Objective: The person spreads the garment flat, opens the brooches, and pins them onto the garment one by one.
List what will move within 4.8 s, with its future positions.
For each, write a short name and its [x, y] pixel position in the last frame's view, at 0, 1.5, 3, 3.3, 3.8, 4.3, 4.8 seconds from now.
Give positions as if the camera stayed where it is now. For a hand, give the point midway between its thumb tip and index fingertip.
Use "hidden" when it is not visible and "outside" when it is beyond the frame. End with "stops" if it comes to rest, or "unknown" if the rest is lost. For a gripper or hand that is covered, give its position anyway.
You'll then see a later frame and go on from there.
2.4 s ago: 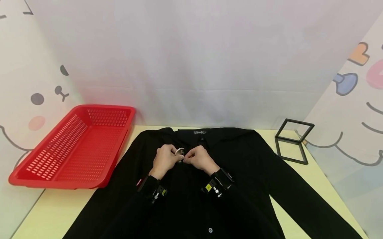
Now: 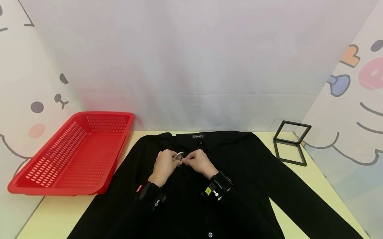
left hand: [182, 162] [182, 160] [176, 147] [174, 149] [175, 158] [171, 171] [172, 174]
right hand: [186, 161] [189, 162] [220, 150] [221, 151] [226, 159] [232, 169] [232, 172]

